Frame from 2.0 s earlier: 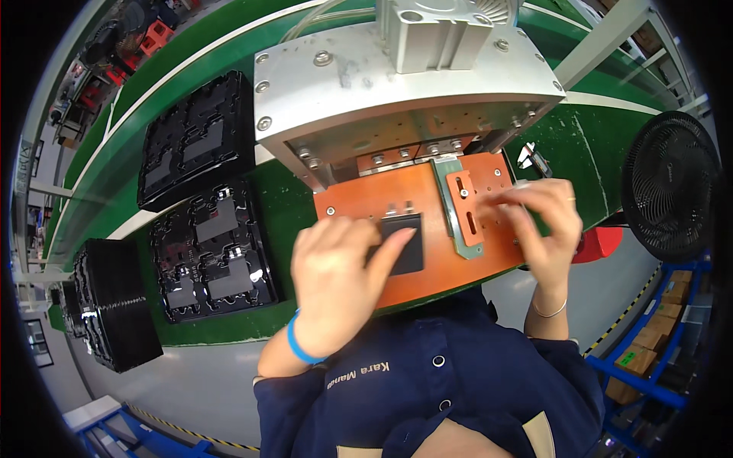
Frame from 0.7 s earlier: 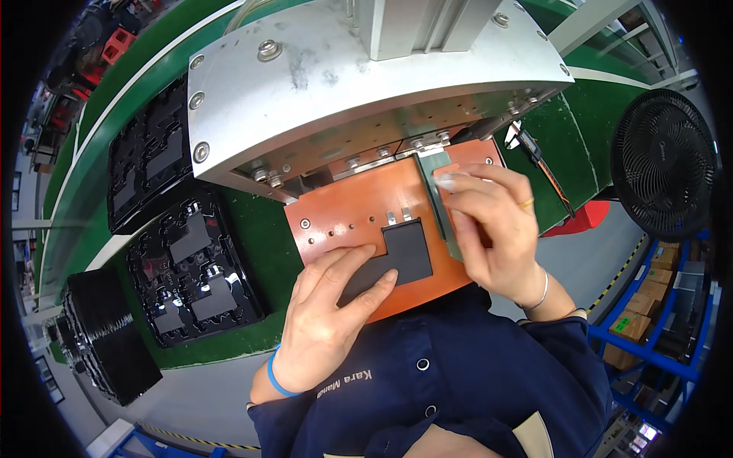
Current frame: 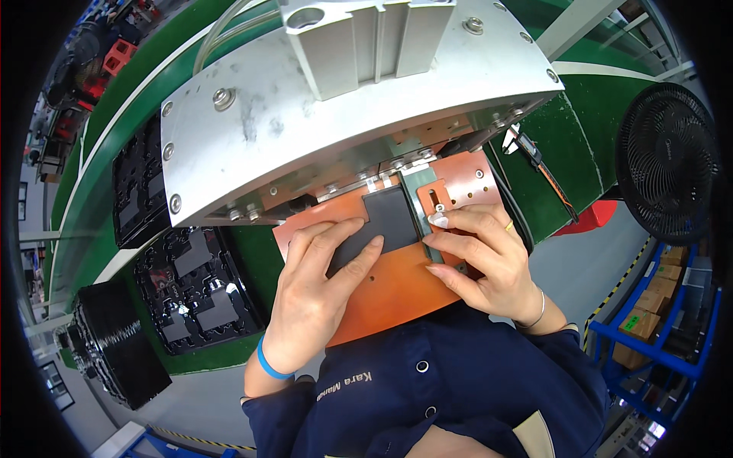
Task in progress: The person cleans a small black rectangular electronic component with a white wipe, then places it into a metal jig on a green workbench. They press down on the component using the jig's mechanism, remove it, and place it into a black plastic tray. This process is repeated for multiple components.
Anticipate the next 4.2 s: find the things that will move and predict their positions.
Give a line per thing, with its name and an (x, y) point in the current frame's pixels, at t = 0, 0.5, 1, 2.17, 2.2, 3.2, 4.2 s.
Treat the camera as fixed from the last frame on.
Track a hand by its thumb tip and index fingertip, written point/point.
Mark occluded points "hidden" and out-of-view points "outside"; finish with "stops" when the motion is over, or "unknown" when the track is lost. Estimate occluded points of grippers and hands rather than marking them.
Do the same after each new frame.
black L-shaped battery cell: (380, 229) (379, 220) (379, 221) (380, 222) (380, 223) (335, 273) (359, 289)
digital caliper: (535, 160) (535, 160) (535, 160) (535, 160) (535, 160) (539, 160) (490, 246)
small white wipe: (438, 219) (435, 228) (453, 246) (446, 226) (448, 225) hidden hidden
left hand: (350, 276)/(375, 242) (349, 273)/(374, 234) (350, 272)/(376, 234) (350, 271)/(376, 232) (349, 273)/(376, 236) (330, 273)/(315, 215) (358, 258)/(360, 246)
right hand: (434, 268)/(436, 242) (432, 278)/(430, 251) (438, 278)/(450, 260) (431, 272)/(439, 243) (436, 270)/(444, 239) (548, 170)/(552, 145) (482, 232)/(496, 183)

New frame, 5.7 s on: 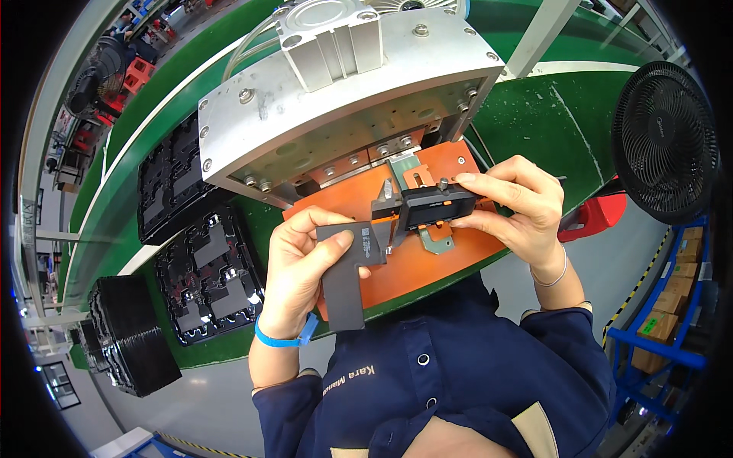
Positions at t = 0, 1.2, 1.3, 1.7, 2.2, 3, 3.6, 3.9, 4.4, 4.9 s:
black L-shaped battery cell: (347, 263) (167, 272) (169, 272) stops
black L-shaped battery cell: (212, 246) (212, 246) (212, 246) (209, 247) (311, 284) (372, 256) (370, 237) (371, 211) (370, 201) (371, 202)
digital caliper: (435, 205) (519, 147) (516, 148) stops
small white wipe: hidden hidden hidden hidden hidden (392, 185) (425, 194) (420, 200) (418, 209) (453, 216)
left hand: (345, 235)/(347, 224) (181, 274)/(177, 265) (178, 273)/(172, 263) (224, 254)/(202, 247) (314, 297)/(300, 283) (356, 296)/(372, 265) (353, 283)/(372, 250) (355, 257)/(373, 224) (352, 250)/(371, 219) (354, 251)/(372, 219)
right hand: (457, 224)/(459, 174) (532, 154)/(539, 138) (531, 154)/(537, 139) (532, 152)/(541, 132) (493, 187)/(494, 169) (403, 228)/(388, 211) (433, 231)/(426, 212) (424, 248)/(419, 224) (421, 258)/(416, 233) (434, 249)/(446, 230)

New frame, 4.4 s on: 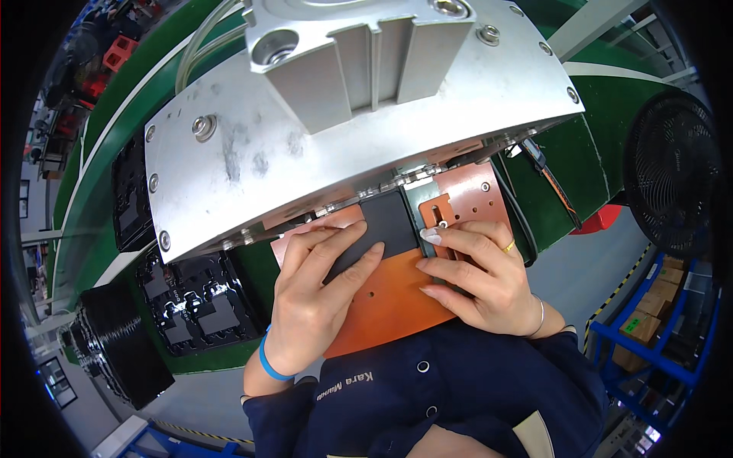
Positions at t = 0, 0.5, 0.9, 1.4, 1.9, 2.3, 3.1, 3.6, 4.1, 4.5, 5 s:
black L-shaped battery cell: (379, 231) (381, 234) (380, 232) (381, 232) (379, 235) (405, 272) (347, 278) (354, 298) (353, 302) stops
digital caliper: (542, 169) (542, 169) (542, 169) (542, 169) (542, 169) (542, 169) (537, 156) (508, 254) (489, 269) (488, 272) (479, 293)
small white wipe: (431, 235) (470, 247) (468, 234) (433, 221) (466, 215) hidden hidden hidden hidden hidden hidden
left hand: (353, 277)/(377, 246) (356, 279)/(378, 246) (356, 276)/(378, 245) (357, 280)/(378, 244) (351, 281)/(379, 248) (368, 314)/(380, 277) (352, 273)/(335, 248) (362, 275)/(346, 261) (361, 278)/(344, 263) stops
right hand: (430, 288)/(429, 266) (444, 279)/(462, 265) (440, 275)/(451, 255) (421, 294)/(418, 252) (448, 268)/(453, 229) (420, 281)/(408, 266) (546, 175)/(551, 163) (502, 240)/(524, 192) (479, 248)/(497, 203) (477, 247)/(499, 206) (471, 265)/(490, 221)

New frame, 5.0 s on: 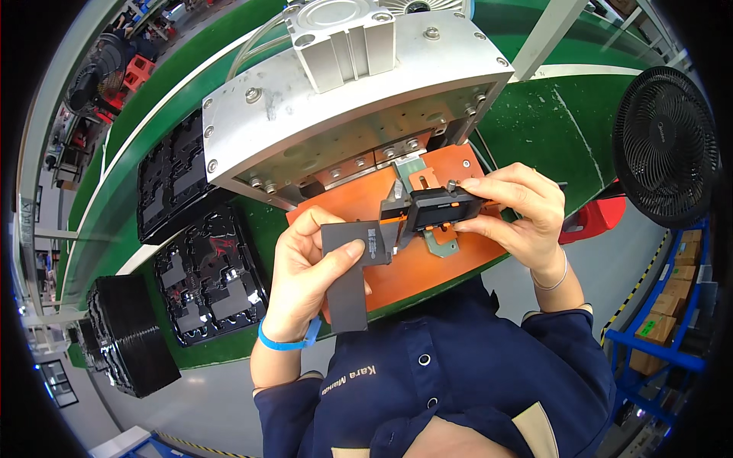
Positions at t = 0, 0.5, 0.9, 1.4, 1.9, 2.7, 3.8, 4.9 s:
black L-shaped battery cell: (349, 261) (272, 257) (207, 244) stops
black L-shaped battery cell: (231, 301) (231, 301) (231, 301) (228, 304) (254, 281) (389, 251) (388, 252) (374, 203)
digital caliper: (441, 207) (522, 187) (542, 145) (531, 149) (528, 159) stops
small white wipe: hidden hidden hidden hidden hidden (409, 184) (421, 185) (424, 212)
left hand: (356, 243)/(342, 230) (276, 262)/(264, 247) (209, 247)/(201, 232) (235, 285)/(224, 295) (274, 273)/(252, 297) (368, 294)/(383, 266) (363, 296)/(384, 265) (350, 256)/(366, 224)
right hand: (456, 230)/(464, 181) (519, 212)/(539, 162) (540, 157)/(547, 141) (533, 159)/(538, 142) (531, 158)/(535, 140) (414, 223)/(402, 209) (437, 208)/(427, 198) (427, 265)/(418, 232)

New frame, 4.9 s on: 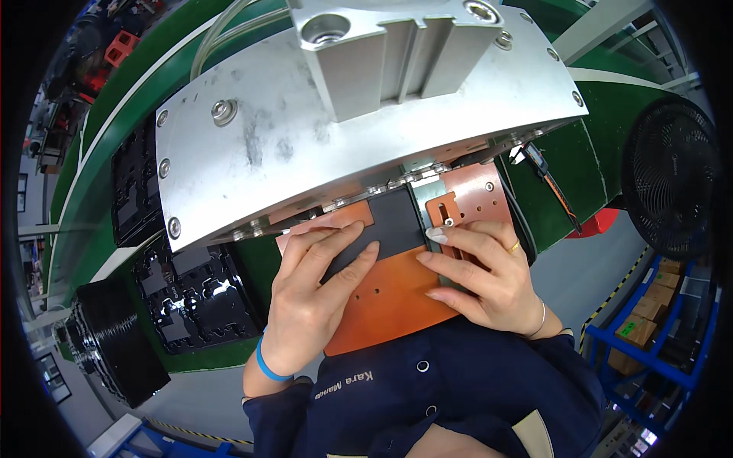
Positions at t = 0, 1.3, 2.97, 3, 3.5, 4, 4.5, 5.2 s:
black L-shaped battery cell: (386, 230) (384, 232) (391, 275) (392, 277) (396, 312) (398, 313) (359, 307) (359, 295)
left hand: (350, 278)/(372, 246) (356, 278)/(374, 248) (376, 315)/(374, 256) (375, 309)/(373, 261) (371, 318)/(375, 311) (365, 345)/(381, 301) (370, 312)/(362, 288) (375, 272)/(374, 267)
right hand: (435, 291)/(430, 260) (426, 295)/(423, 250) (436, 260)/(430, 250) (437, 262)/(430, 251) (445, 278)/(434, 277) (450, 315)/(436, 296) (540, 178)/(543, 158) (564, 218)/(580, 172)

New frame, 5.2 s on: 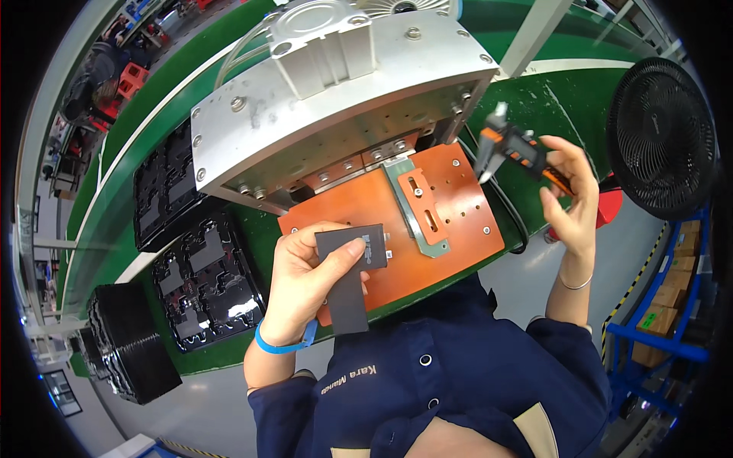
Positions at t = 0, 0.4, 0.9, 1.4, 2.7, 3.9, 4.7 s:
black L-shaped battery cell: (347, 264) (348, 270) (344, 270) (343, 268) (247, 266) (238, 302) (232, 306)
digital caliper: (522, 152) (442, 197) (434, 199) (435, 201) (530, 178) (533, 138) (527, 143)
left hand: (358, 240)/(360, 240) (358, 246)/(361, 245) (355, 245)/(359, 244) (354, 244)/(357, 246) (248, 274)/(244, 256) (247, 294)/(227, 298) (179, 306)/(175, 329)
right hand: (541, 189)/(546, 141) (464, 216)/(470, 171) (458, 216)/(465, 174) (456, 220)/(463, 176) (533, 205)/(541, 158) (536, 151)/(542, 135) (544, 148)/(550, 134)

